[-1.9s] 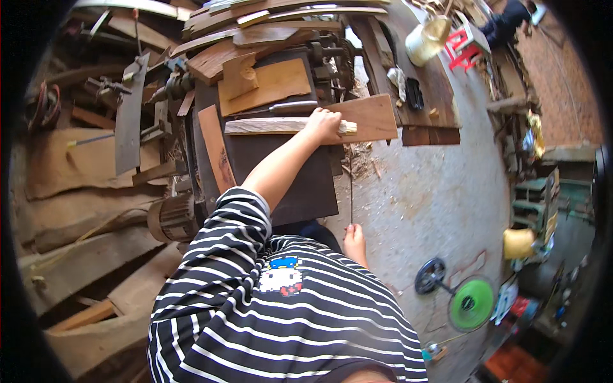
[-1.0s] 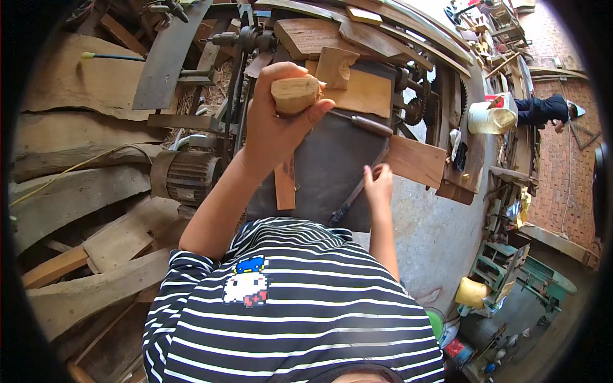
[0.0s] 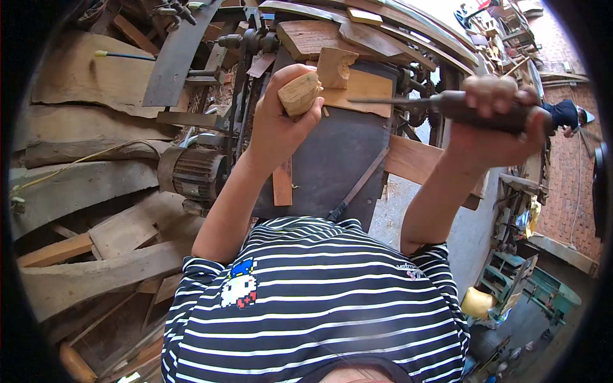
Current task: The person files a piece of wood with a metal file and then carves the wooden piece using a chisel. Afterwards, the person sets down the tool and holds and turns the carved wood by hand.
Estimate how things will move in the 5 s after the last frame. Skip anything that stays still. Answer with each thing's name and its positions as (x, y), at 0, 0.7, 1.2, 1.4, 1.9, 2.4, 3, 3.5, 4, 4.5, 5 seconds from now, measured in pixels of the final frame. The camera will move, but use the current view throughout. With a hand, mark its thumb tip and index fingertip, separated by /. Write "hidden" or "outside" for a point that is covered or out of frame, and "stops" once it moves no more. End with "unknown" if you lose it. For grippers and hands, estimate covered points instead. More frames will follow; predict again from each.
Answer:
long pale wooden workpiece: (299, 97) (305, 91) (306, 87) (309, 87) (318, 88) (339, 111) (340, 111) (325, 116) (315, 142) (316, 117) (308, 112)
chisel with dark wooden handle: (460, 106) (472, 77) (471, 53) (475, 54) (451, 39) (478, 66) (483, 86) (467, 114) (377, 136) (501, 162) (441, 117)
left hand: (314, 102)/(303, 73) (320, 99)/(319, 67) (322, 97)/(322, 67) (324, 98)/(324, 69) (336, 102)/(332, 77) (353, 121)/(347, 102) (357, 121)/(350, 101) (344, 137)/(345, 117) (336, 150)/(340, 122) (339, 128)/(333, 110) (337, 125)/(327, 102)

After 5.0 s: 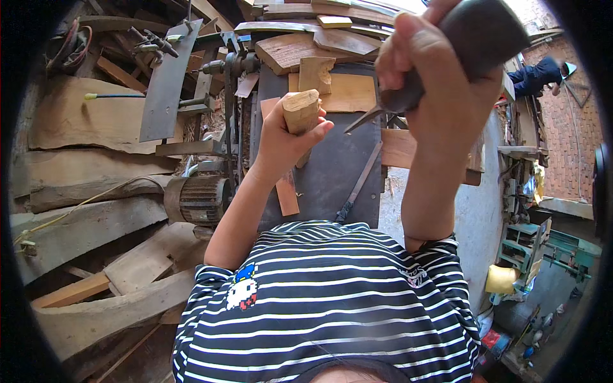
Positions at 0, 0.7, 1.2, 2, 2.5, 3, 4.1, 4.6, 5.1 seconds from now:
chisel with dark wooden handle: (412, 88) (438, 107) (492, 133) (513, 208) (509, 210) (504, 222) (451, 106) (435, 96) (425, 86)
left hand: (330, 125)/(317, 106) (332, 129)/(321, 102) (321, 117)/(312, 101) (324, 124)/(315, 108) (318, 118)/(309, 104) (317, 116)/(308, 103) (323, 121)/(317, 112) (323, 122)/(317, 109) (329, 123)/(319, 108)
right hand: outside/(447, 8) (489, 54)/(492, 49) (567, 104)/(556, 80) (591, 181)/(582, 152) unknown

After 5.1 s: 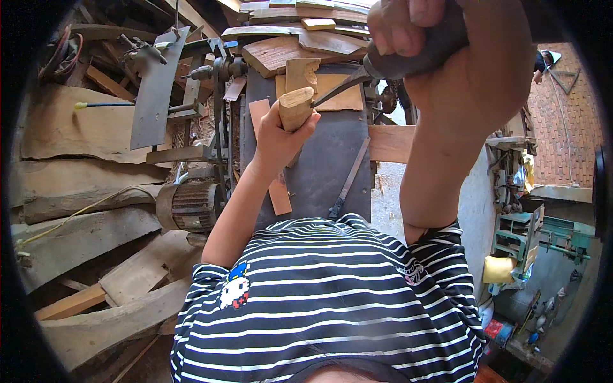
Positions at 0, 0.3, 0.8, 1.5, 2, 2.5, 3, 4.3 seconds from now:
long pale wooden workpiece: (295, 114) (303, 112) (314, 130) (329, 104) (292, 102) (294, 102) (307, 108) (307, 115)
chisel with dark wooden handle: (397, 59) (433, 55) (446, 92) (432, 34) (419, 53) (458, 41) (463, 84) (352, 108)
left hand: (315, 118)/(305, 105) (323, 120)/(314, 104) (329, 135)/(322, 122) (343, 116)/(336, 101) (312, 105)/(309, 94) (309, 98)/(302, 80) (319, 110)/(309, 86) (322, 123)/(310, 94)
right hand: outside outside/(491, 10) (448, 106)/(467, 79) outside outside unknown

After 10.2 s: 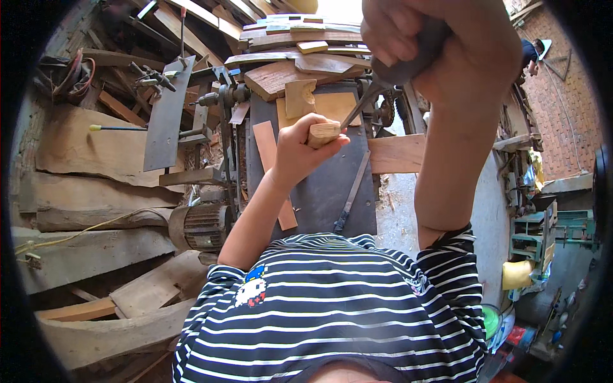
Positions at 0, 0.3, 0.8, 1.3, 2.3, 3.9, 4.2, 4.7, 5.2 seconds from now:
long pale wooden workpiece: (324, 135) (329, 138) (337, 140) (330, 146) (334, 145) (316, 121) (315, 120) (316, 122) (315, 134)
chisel with dark wooden handle: (397, 67) (410, 72) (446, 86) (440, 89) hidden (392, 30) (355, 14) (352, 24) (365, 29)
left hand: (341, 142)/(331, 125) (352, 143)/(336, 130) (363, 159)/(343, 133) (355, 156)/(336, 137) (328, 145)/(329, 141) (297, 104)/(313, 111) (293, 95)/(310, 105) (287, 101)/(303, 107) (309, 116)/(306, 114)

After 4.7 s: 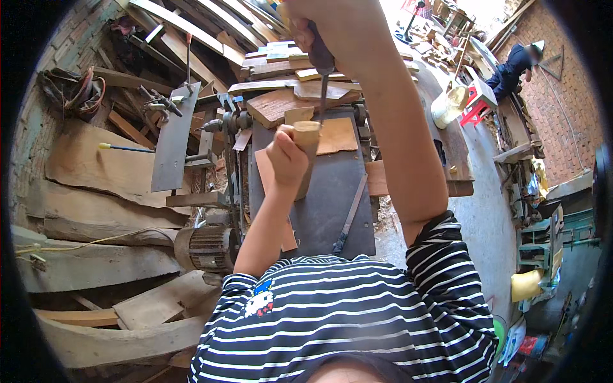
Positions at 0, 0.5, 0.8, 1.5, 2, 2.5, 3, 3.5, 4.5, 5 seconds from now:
long pale wooden workpiece: (308, 148) (307, 160) (321, 132) (297, 152) (309, 149) (315, 149) (283, 162) (287, 161) (317, 165) (322, 172)
chisel with dark wooden handle: (322, 59) (328, 65) (381, 32) (392, 79) (384, 68) (355, 70) (333, 127) (425, 160) (357, 195) (341, 207)
left hand: (280, 130)/(297, 135) (300, 143)/(299, 141) (325, 131)/(309, 132) (287, 140)/(293, 136) (301, 134)/(301, 136) (312, 131)/(304, 143) (265, 160)/(281, 150) (261, 156)/(281, 148) (300, 157)/(290, 139) (296, 163)/(300, 148)
right hand: outside outside/(300, 4) outside (427, 42)/(428, 36) (408, 7)/(415, 10) (331, 0)/(342, 3) (322, 117)/(325, 116) (429, 127)/(432, 123) (352, 175)/(360, 176) (343, 190)/(351, 193)

